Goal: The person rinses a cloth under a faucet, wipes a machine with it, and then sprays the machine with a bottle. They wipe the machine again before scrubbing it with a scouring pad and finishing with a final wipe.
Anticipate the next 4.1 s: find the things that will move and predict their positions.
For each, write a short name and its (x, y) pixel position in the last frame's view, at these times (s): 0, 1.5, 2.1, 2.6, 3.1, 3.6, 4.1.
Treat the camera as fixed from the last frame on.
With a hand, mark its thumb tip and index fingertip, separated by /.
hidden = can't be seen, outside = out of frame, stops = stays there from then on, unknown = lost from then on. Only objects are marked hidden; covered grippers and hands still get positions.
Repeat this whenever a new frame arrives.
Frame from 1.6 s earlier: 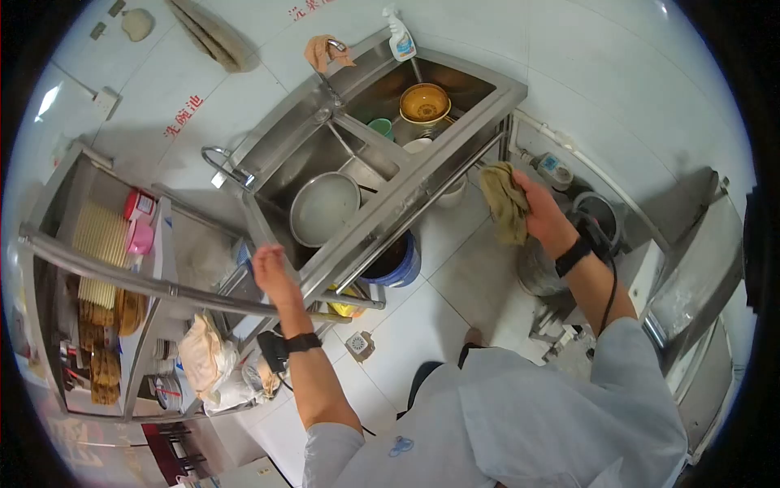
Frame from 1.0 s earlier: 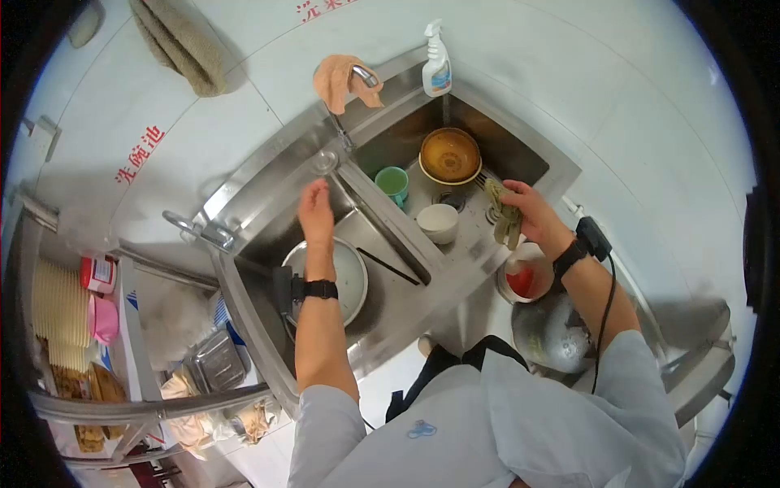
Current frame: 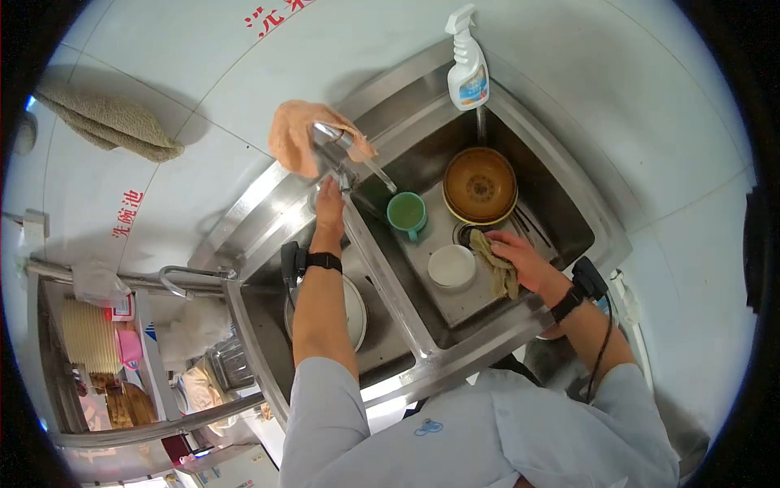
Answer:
olive green cloth: (496, 265) (433, 316) (421, 423) (370, 440) (351, 402) (344, 377) (345, 375)
left hand: (334, 182)/(332, 174) (277, 378)/(281, 367) (302, 444)/(309, 443) (309, 412)/(314, 409) (325, 388)/(326, 383) (339, 353)/(339, 346) (340, 356)/(339, 351)
right hand: (495, 252)/(484, 237) (445, 314)/(432, 304) (422, 426)/(425, 414) (370, 438)/(371, 432) (349, 400)/(350, 395) (348, 377)/(344, 371) (347, 374)/(346, 369)

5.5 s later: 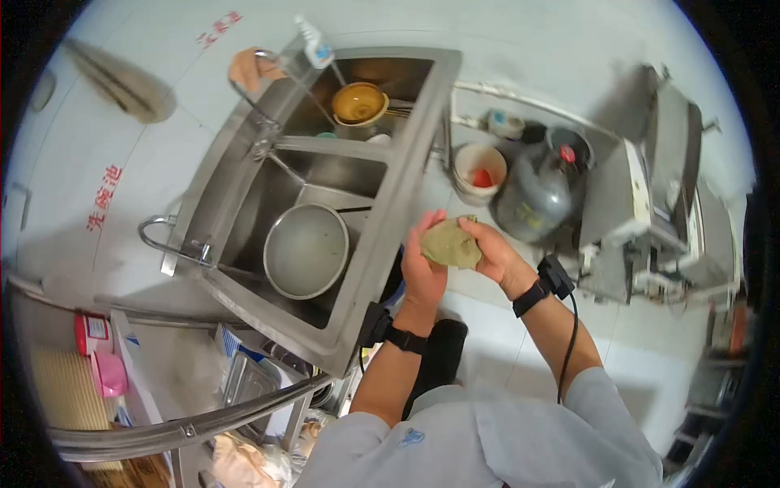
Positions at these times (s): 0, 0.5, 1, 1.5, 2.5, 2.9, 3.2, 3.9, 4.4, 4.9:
olive green cloth: (450, 244) (351, 114) (329, 86) (315, 103) (345, 107) (344, 104) (347, 112) (351, 118) (343, 113) (341, 114)
steel wool scouring pad: hidden hidden hidden hidden hidden hidden hidden (378, 144) (337, 122) (331, 111)
left hand: (412, 232)/(433, 214) (319, 119)/(328, 112) (326, 86)/(329, 85) (302, 104)/(307, 101) (330, 108)/(334, 107) (337, 100)/(335, 106) (336, 115)/(340, 115) (336, 126)/(340, 120) (328, 122)/(330, 116) (326, 123)/(329, 116)
right hand: (463, 218)/(447, 223) (352, 101)/(348, 104) (326, 86)/(320, 84) (319, 100)/(315, 103) (348, 100)/(340, 103) (344, 100)/(340, 108) (348, 103)/(346, 114) (383, 141)/(380, 140) (334, 114)/(334, 122) (330, 111)/(325, 115)

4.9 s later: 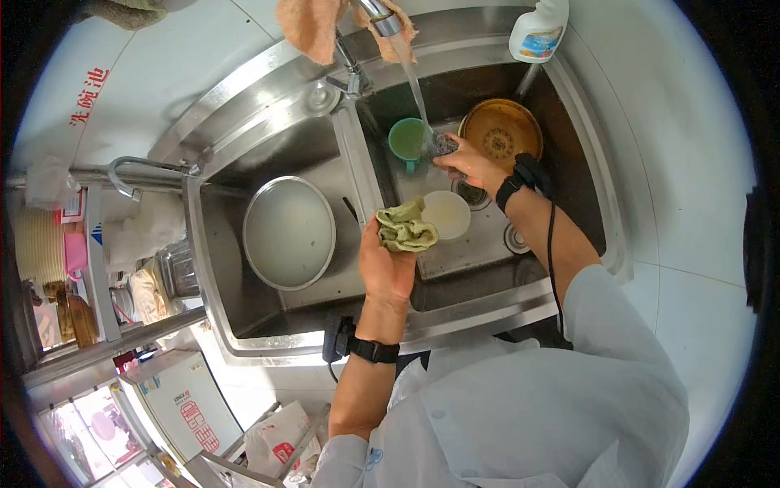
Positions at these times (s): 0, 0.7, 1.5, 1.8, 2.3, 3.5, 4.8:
steel wool scouring pad: (441, 148) (438, 148) (432, 141) (441, 136) (434, 127) (426, 126) (460, 49)
right hand: (435, 154)/(435, 136) (434, 150)/(430, 143) (429, 138)/(434, 132) (442, 129)/(437, 129) (429, 118)/(422, 120) (435, 109)/(422, 115) (455, 59)/(466, 30)

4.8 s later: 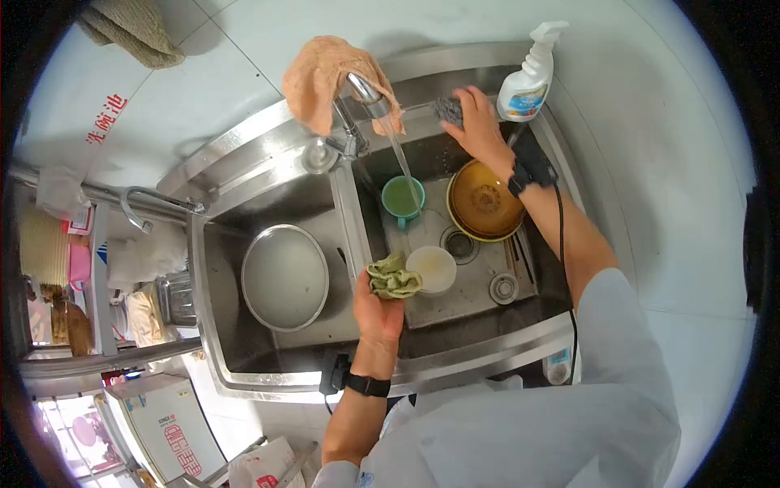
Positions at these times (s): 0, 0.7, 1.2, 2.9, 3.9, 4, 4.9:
olive green cloth: (392, 277) (406, 280) (401, 284) (407, 197) (412, 218) (406, 204) hidden
round metal drain stopper: (503, 288) (501, 288) (469, 290) (462, 243) stops
left hand: (368, 270)/(383, 259) (381, 272)/(398, 260) (376, 279)/(391, 265) (391, 209)/(410, 198) (399, 195)/(406, 194) (413, 199)/(419, 191) (419, 192)/(426, 182)
right hand: (443, 126)/(455, 96) (500, 290)/(506, 294) (477, 293)/(475, 290) (401, 202)/(403, 193) (406, 233)/(412, 213) (412, 201)/(417, 190) (418, 184)/(414, 177)

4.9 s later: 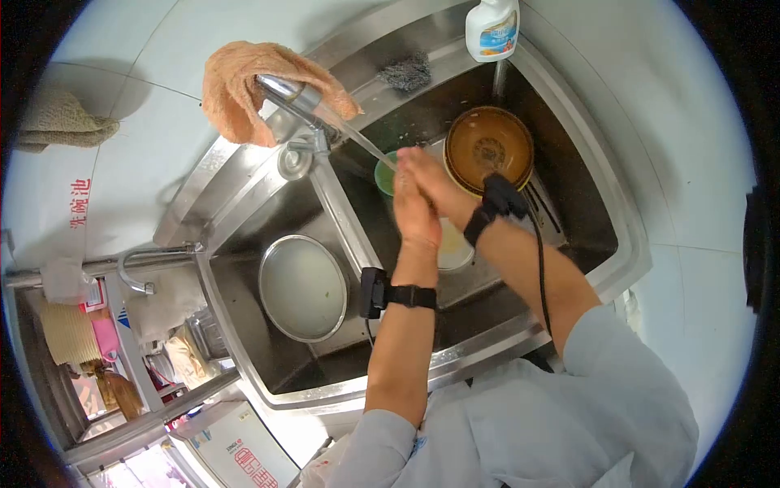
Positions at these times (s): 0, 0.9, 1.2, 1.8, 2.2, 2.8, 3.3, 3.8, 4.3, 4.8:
olive green cloth: hidden hidden hidden (399, 193) (422, 195) (415, 178) (408, 176) (395, 200) (413, 173) (412, 178)
left hand: (403, 171)/(409, 156) (391, 179)/(403, 177) (383, 183)/(396, 172) (410, 178)/(420, 176) (408, 178)/(419, 177) (382, 176)/(386, 169) (401, 177)/(398, 161) (384, 183)/(397, 171) (391, 183)/(389, 177) (415, 181)/(413, 165)
right hand: (402, 160)/(397, 154) (400, 200)/(392, 185) (396, 198)/(392, 193) (394, 171)/(406, 175) (415, 156)/(415, 168) (435, 157)/(432, 157) (404, 184)/(400, 170) (389, 192)/(390, 178) (428, 144)/(418, 154) (403, 177)/(413, 171)

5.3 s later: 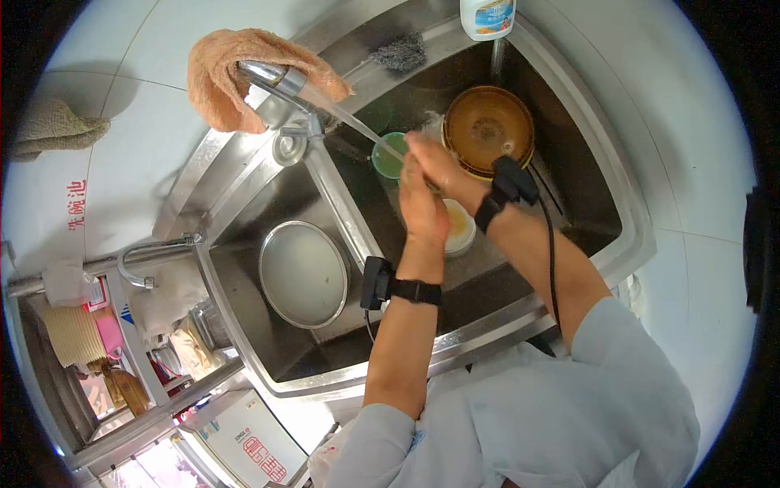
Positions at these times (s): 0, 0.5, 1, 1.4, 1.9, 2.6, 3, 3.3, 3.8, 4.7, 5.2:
olive green cloth: (396, 166) (385, 172) hidden hidden hidden (408, 155) (424, 154) (428, 147) (413, 163) (408, 162) (406, 162)
left hand: (403, 160)/(416, 149) (365, 163)/(388, 150) (394, 160)/(410, 149) (394, 155)/(412, 143) (398, 153)/(414, 149) (384, 153)/(394, 136) (386, 153)/(404, 147) (398, 158)/(429, 147) (412, 164)/(414, 147) (386, 154)/(402, 139) (342, 154)/(345, 144)
right hand: (404, 147)/(402, 144) (391, 182)/(389, 163) (397, 153)/(392, 144) (404, 155)/(398, 141) (391, 148)/(397, 162) (421, 157)/(405, 134) (438, 134)/(431, 137) (442, 132)/(428, 128) (418, 150)/(425, 136) (398, 143)/(390, 145) (399, 138)/(397, 143)

